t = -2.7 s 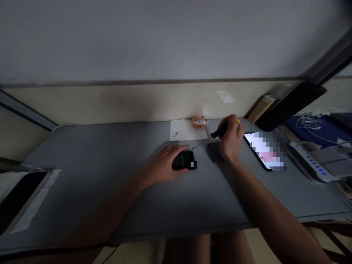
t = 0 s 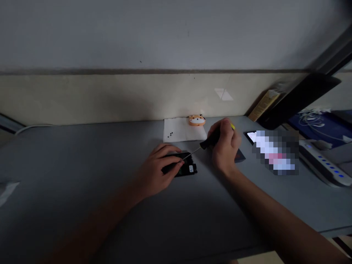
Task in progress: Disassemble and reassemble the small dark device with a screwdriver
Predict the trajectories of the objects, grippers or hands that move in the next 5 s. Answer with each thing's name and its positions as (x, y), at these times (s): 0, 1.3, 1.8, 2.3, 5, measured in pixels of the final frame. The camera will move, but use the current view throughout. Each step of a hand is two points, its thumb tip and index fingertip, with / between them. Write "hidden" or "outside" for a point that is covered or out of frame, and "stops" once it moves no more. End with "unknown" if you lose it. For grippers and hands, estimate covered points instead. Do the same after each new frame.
black and yellow screwdriver: (212, 139) (204, 149) (199, 141) (194, 133) (206, 132)
left hand: (181, 162)/(184, 164) (183, 170)/(185, 158) stops
right hand: (225, 117)/(211, 135) (205, 131)/(205, 145) (194, 127)/(199, 140) (186, 114)/(184, 128) (219, 104)/(200, 124)

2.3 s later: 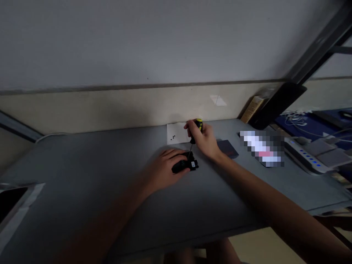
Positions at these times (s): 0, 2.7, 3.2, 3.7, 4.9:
black and yellow screwdriver: (194, 134) (203, 133) (202, 135) (202, 137) (203, 137)
right hand: (187, 119)/(185, 130) (211, 110)/(198, 126) (209, 116)/(198, 131) (207, 117)/(199, 132) (199, 120)/(202, 131)

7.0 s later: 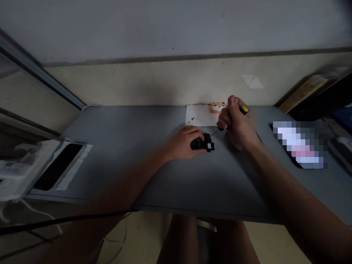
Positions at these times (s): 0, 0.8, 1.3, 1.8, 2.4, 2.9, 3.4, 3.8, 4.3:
black and yellow screwdriver: (228, 122) (224, 115) (223, 117) (222, 115) (220, 116) (223, 116) (224, 116) (225, 113) (229, 112)
right hand: (232, 93)/(231, 111) (240, 88)/(227, 105) (235, 88)/(227, 105) (235, 90)/(226, 105) (230, 98)/(228, 110) (234, 92)/(229, 108) (233, 93)/(231, 110) (240, 86)/(227, 107) (240, 85)/(227, 105)

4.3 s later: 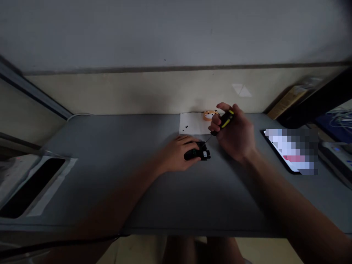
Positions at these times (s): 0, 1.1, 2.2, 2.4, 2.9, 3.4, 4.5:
black and yellow screwdriver: (223, 122) (254, 136) (220, 138) (224, 116) (212, 125) (220, 122) (219, 126)
small dark device body with circuit board: (197, 152) (195, 152) (200, 152) (200, 151) (201, 145) stops
dark gray device cover: hidden (238, 150) (198, 156) (201, 149) (202, 143) (200, 139) (202, 138)
left hand: (200, 157)/(199, 154) (191, 166)/(199, 141) (191, 162)/(195, 134) (195, 161)/(198, 142) (195, 145)/(192, 148) (191, 139)/(185, 150) (188, 142)/(191, 142)
right hand: (232, 96)/(221, 115) (232, 146)/(232, 130) (202, 137)/(202, 133) (244, 96)/(224, 113) (215, 110)/(209, 123) (234, 104)/(220, 121) (228, 104)/(220, 124)

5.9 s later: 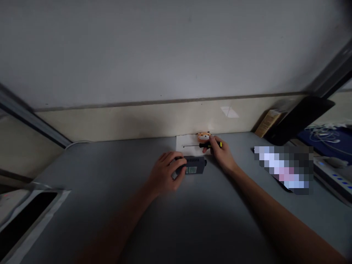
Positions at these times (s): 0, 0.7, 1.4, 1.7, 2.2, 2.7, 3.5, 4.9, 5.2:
black and yellow screwdriver: (207, 145) (213, 143) (218, 147) (218, 147) (218, 147) (218, 142) (217, 143) (212, 149) (211, 149)
left hand: (182, 166)/(187, 165) (180, 164)/(185, 165) (188, 163)/(192, 165) (188, 163)/(192, 165) (189, 166)/(198, 161) (189, 165)/(197, 163) (186, 163)/(184, 161) (174, 155)/(181, 154) (175, 159)/(184, 160)
right hand: (209, 134)/(203, 143) (222, 128)/(213, 141) (223, 126)/(219, 145) (223, 127)/(219, 145) (223, 126)/(219, 145) (226, 126)/(218, 141) (226, 126)/(217, 140) (212, 139)/(213, 143) (211, 139)/(211, 144)

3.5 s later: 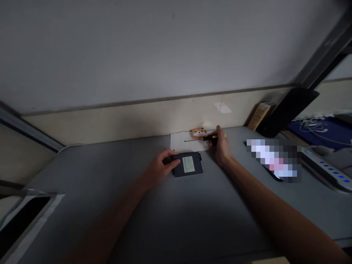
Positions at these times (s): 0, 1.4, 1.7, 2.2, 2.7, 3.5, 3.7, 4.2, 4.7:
black and yellow screwdriver: (210, 138) (204, 144) (203, 144) (206, 141) (205, 146) (207, 142) (207, 143) (204, 145) (204, 143)
small dark device body with circuit board: (187, 164) (188, 164) (188, 164) (188, 163) (197, 180) (192, 171) stops
dark gray device cover: (187, 161) (188, 163) (188, 163) (188, 162) (197, 178) (192, 169) stops
left hand: (179, 160)/(178, 158) (167, 152)/(174, 151) (168, 156)/(177, 157) (171, 158)/(177, 158) (197, 184)/(194, 184) (181, 173)/(183, 171) (180, 169)/(178, 165) (179, 168)/(178, 163) (177, 165)/(180, 166)
right hand: (217, 121)/(210, 136) (203, 134)/(205, 138) (202, 134)/(203, 139) (206, 131)/(207, 137) (203, 134)/(203, 144) (207, 131)/(208, 139) (206, 132)/(208, 139) (202, 134)/(204, 141) (203, 132)/(204, 141)

